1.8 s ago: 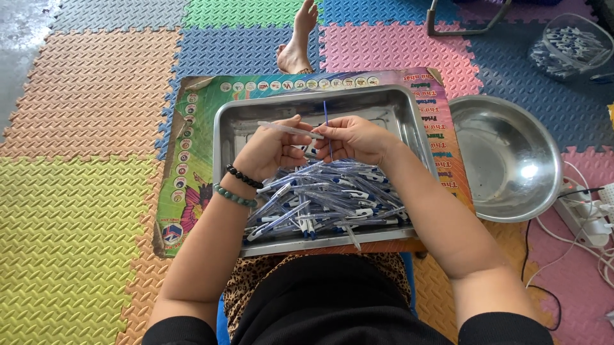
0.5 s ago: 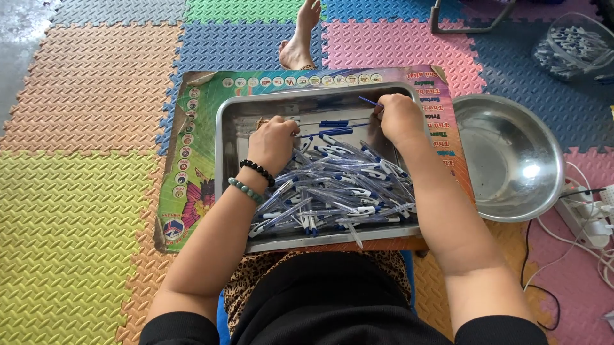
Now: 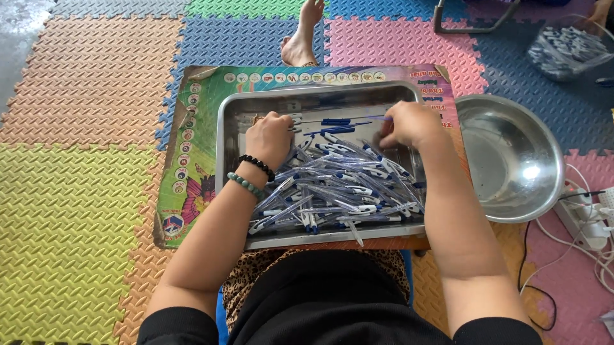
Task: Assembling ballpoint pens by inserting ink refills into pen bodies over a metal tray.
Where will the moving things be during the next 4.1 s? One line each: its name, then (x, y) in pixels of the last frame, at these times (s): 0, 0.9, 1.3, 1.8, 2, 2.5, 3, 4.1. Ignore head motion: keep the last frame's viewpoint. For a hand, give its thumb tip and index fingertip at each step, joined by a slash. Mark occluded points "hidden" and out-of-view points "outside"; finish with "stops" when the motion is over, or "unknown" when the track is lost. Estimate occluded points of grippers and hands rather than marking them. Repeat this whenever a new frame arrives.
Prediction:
blue ink refill: (374, 117) (373, 141) (377, 126) (348, 102) (353, 90) (353, 98) (355, 117) (367, 108)
clear pen body with white clip: hidden hidden hidden (315, 138) (309, 135) (314, 131) (310, 125) (315, 131)
left hand: (289, 134)/(289, 129) (307, 129)/(309, 124) (327, 137)/(330, 127) (320, 123)/(313, 111) (311, 117)/(315, 105) (313, 127)/(315, 100) (311, 123)/(310, 96) (317, 127)/(318, 103)
right hand: (389, 142)/(385, 135) (378, 161)/(379, 156) (374, 142)/(377, 141) (347, 79)/(333, 92) (353, 79)/(334, 101) (321, 113)/(329, 107) (319, 118)/(325, 113) (325, 110)/(332, 102)

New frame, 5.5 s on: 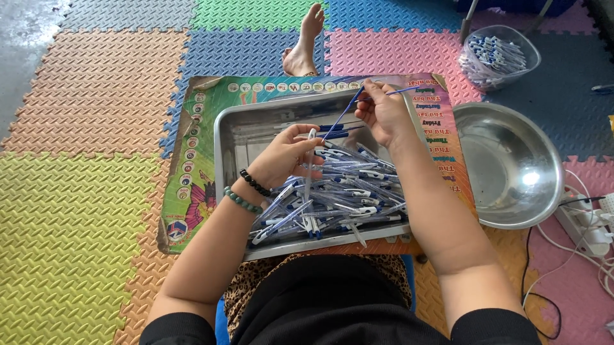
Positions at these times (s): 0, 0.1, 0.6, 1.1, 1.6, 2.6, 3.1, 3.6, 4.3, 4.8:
blue ink refill: (403, 90) (396, 92) (369, 95) hidden hidden hidden hidden hidden hidden hidden
clear pen body with white clip: (310, 163) (312, 163) (303, 160) (305, 164) (307, 160) (302, 133) (288, 114) (280, 124) (265, 117) hidden
blue ink refill: (342, 114) (340, 118) (323, 116) (325, 115) (327, 126) (326, 133) (332, 110) (380, 96) (372, 92) (366, 97)
left hand: (315, 143)/(319, 128) (317, 141)/(319, 128) (311, 139)/(312, 126) (312, 140)/(313, 127) (313, 136)/(313, 124) (304, 130)/(314, 129) (285, 115)/(294, 109) (276, 116)/(263, 93) (266, 117)/(256, 93) (281, 134)/(276, 116)
right hand: (369, 79)/(370, 87) (362, 82)/(364, 89) (340, 119)/(345, 118) (331, 115)/(335, 112) (335, 98)/(326, 114) (323, 124)/(318, 135) (329, 117)/(328, 117) (379, 109)/(374, 103) (369, 104)/(368, 100) (364, 107)/(362, 103)

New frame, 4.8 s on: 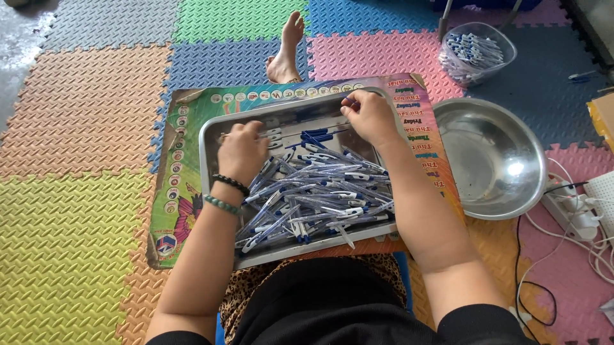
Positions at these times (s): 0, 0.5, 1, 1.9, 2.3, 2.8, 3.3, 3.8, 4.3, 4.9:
left hand: (266, 143)/(260, 126) (289, 150)/(287, 137) (289, 151)/(287, 143) stops
right hand: (345, 112)/(344, 108) (345, 124)/(346, 119) stops

